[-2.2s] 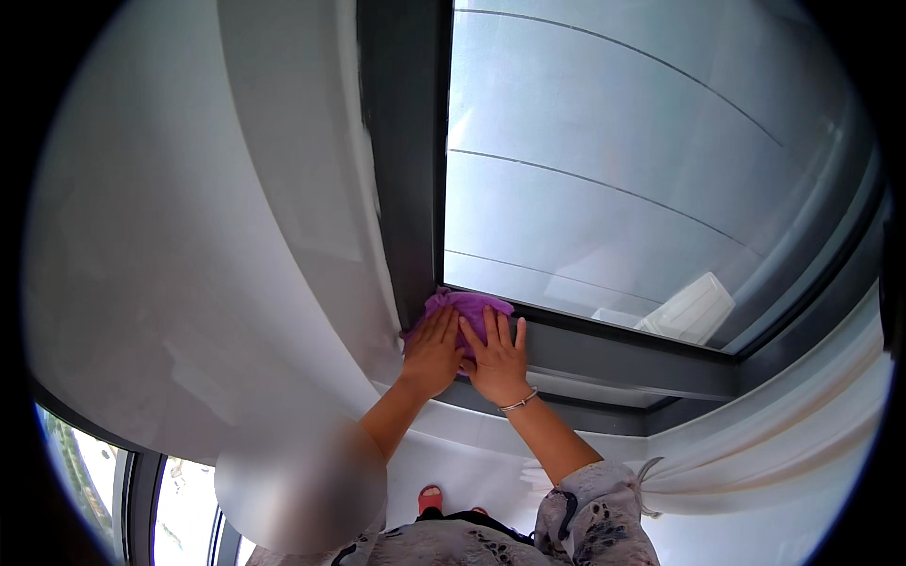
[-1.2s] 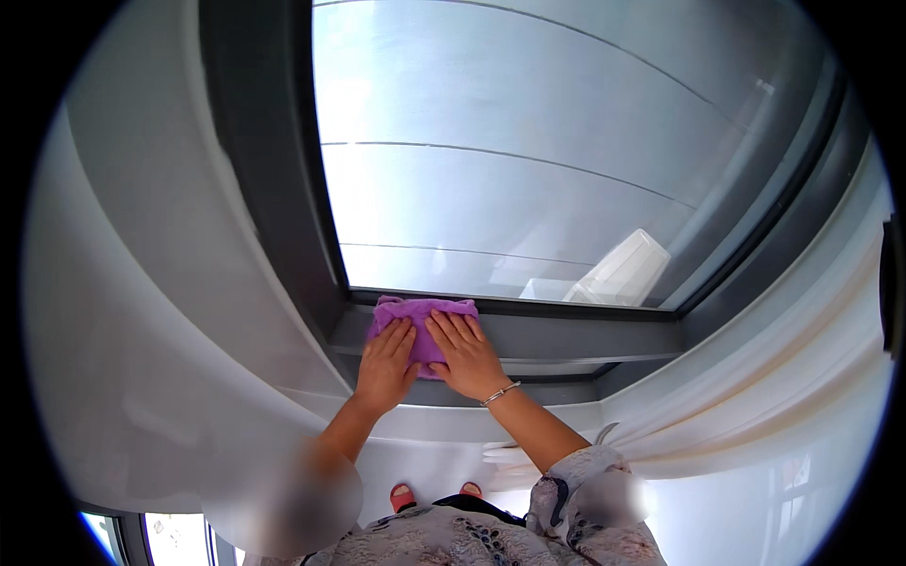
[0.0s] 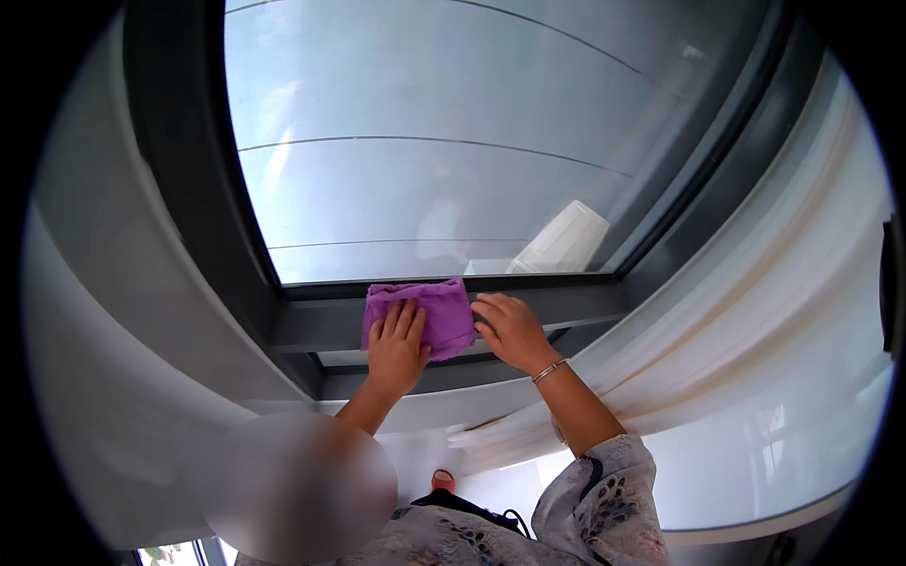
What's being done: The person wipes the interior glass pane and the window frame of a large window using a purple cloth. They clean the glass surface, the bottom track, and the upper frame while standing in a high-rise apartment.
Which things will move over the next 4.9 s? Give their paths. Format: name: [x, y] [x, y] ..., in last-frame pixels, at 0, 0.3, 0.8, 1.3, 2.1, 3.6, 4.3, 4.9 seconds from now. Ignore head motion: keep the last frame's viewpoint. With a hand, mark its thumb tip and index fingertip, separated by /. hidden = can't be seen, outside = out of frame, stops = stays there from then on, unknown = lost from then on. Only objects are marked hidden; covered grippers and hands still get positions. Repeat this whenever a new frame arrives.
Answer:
purple cloth: [422, 317] [421, 316] [460, 310] [528, 301] [548, 309] [517, 300] [470, 302] [274, 306]
cream tied-back curtain: [694, 347] [694, 347] [720, 359] [714, 352] [711, 345] [705, 351] [689, 359] [679, 362]
left hand: [425, 349]/[422, 311] [433, 346]/[436, 312] [467, 338]/[478, 311] [536, 330]/[546, 301] [550, 333]/[564, 324] [538, 314]/[536, 292] [491, 317]/[493, 294] [285, 315]/[273, 297]
right hand: [478, 331]/[476, 309] [587, 370]/[594, 330] [622, 381]/[625, 379] [618, 375]/[617, 379] [618, 379]/[617, 383] [613, 381]/[618, 384] [616, 380]/[616, 385] [607, 382]/[613, 382]

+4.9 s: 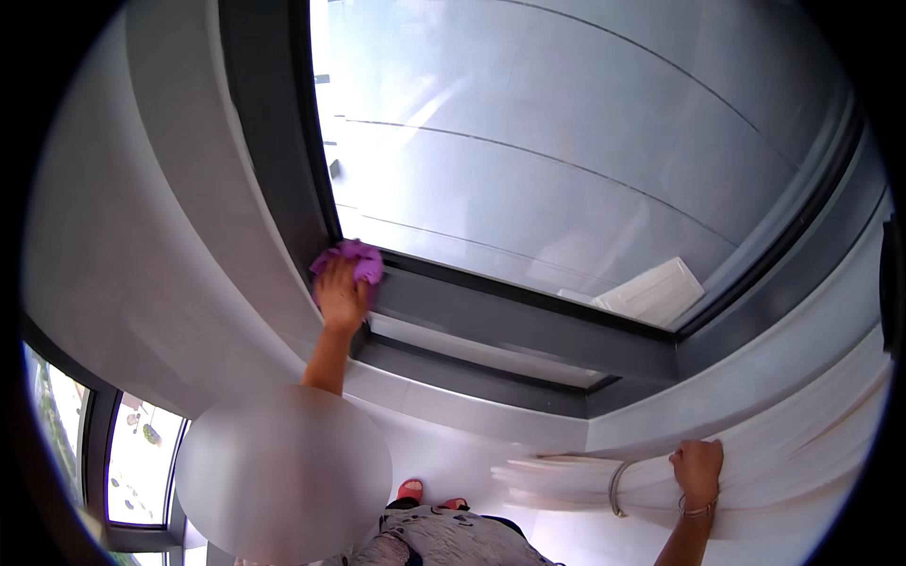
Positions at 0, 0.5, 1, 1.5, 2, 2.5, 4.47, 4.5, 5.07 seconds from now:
purple cloth: [351, 267] [340, 257] [362, 273] [417, 335] [467, 429] [464, 425] [551, 414] [552, 416] [507, 430]
cream tied-back curtain: [757, 460] [751, 469] [752, 455] [730, 445] [683, 454] [669, 429] [672, 476] stops
left hand: [361, 280]/[353, 257] [349, 269]/[336, 248] [364, 284]/[361, 266] [417, 344]/[410, 324] [465, 432]/[466, 420] [462, 428]/[464, 418] [564, 428]/[574, 415] [566, 430]/[575, 416] [516, 446]/[529, 434]
right hand: [673, 458]/[679, 460] [668, 455]/[674, 460] [665, 445]/[672, 448] [593, 488]/[601, 465] [582, 454]/[595, 446] [571, 403]/[583, 392] [598, 432]/[598, 430] stops

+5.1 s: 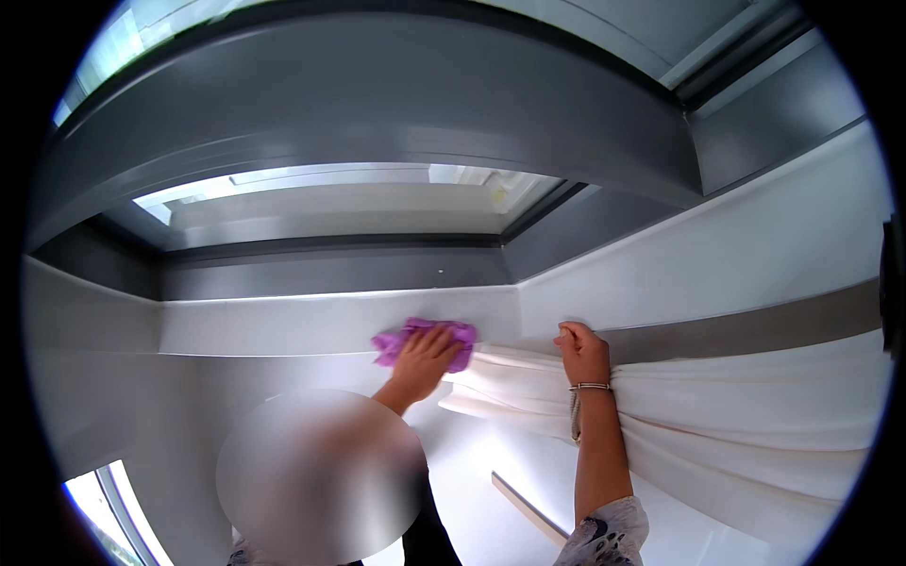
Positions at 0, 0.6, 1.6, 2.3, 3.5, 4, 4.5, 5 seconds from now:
purple cloth: [423, 342] [356, 326] [273, 320] [249, 344] [236, 253] [210, 304] [315, 363] [328, 268]
cream tied-back curtain: [708, 424] [646, 411] [623, 458] stops
left hand: [442, 361]/[455, 340] [384, 344]/[383, 312] [268, 355]/[263, 319] [236, 372]/[242, 356] [230, 284]/[230, 249] [209, 343]/[208, 317] [296, 373]/[304, 355] [337, 311]/[330, 271]
right hand: [560, 330]/[557, 326] [474, 315]/[472, 296] [281, 352]/[283, 315] [270, 366]/[255, 353] [251, 282]/[244, 248] [234, 335]/[219, 312] [344, 368]/[337, 353] [360, 296]/[350, 261]

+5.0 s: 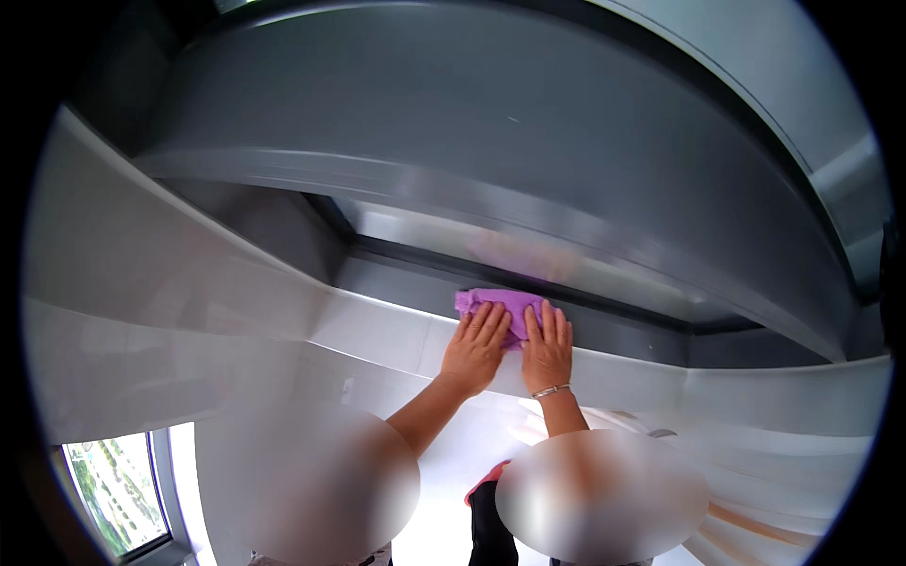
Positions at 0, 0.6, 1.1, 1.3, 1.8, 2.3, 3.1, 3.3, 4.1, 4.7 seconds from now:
purple cloth: [505, 311] [379, 286] [351, 329] [356, 375] [368, 313] [379, 314] [636, 373] [648, 374] [648, 378] [641, 383]
left hand: [505, 352]/[510, 316] [379, 315]/[375, 282] [354, 348]/[349, 328] [357, 392]/[355, 380] [355, 334]/[352, 304] [365, 340]/[362, 309] [625, 395]/[630, 373] [641, 393]/[645, 376] [628, 398]/[638, 381] [634, 403]/[645, 387]
right hand: [527, 342]/[529, 311] [399, 308]/[391, 284] [373, 345]/[367, 337] [382, 387]/[372, 377] [375, 348]/[365, 322] [384, 345]/[377, 320] [633, 395]/[638, 376] [642, 390]/[651, 374] [647, 396]/[655, 376] [635, 418]/[650, 391]

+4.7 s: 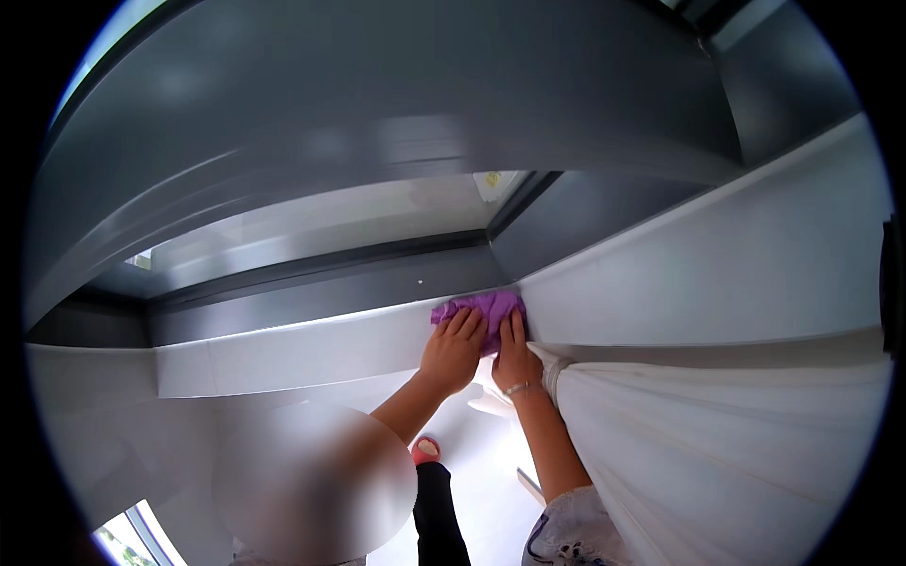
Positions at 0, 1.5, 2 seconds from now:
purple cloth: [483, 317] [469, 324] [314, 351]
left hand: [475, 345]/[483, 321] [453, 349]/[464, 323] [308, 379]/[306, 353]
right hand: [502, 359]/[507, 320] [492, 346]/[490, 311] [345, 373]/[331, 343]

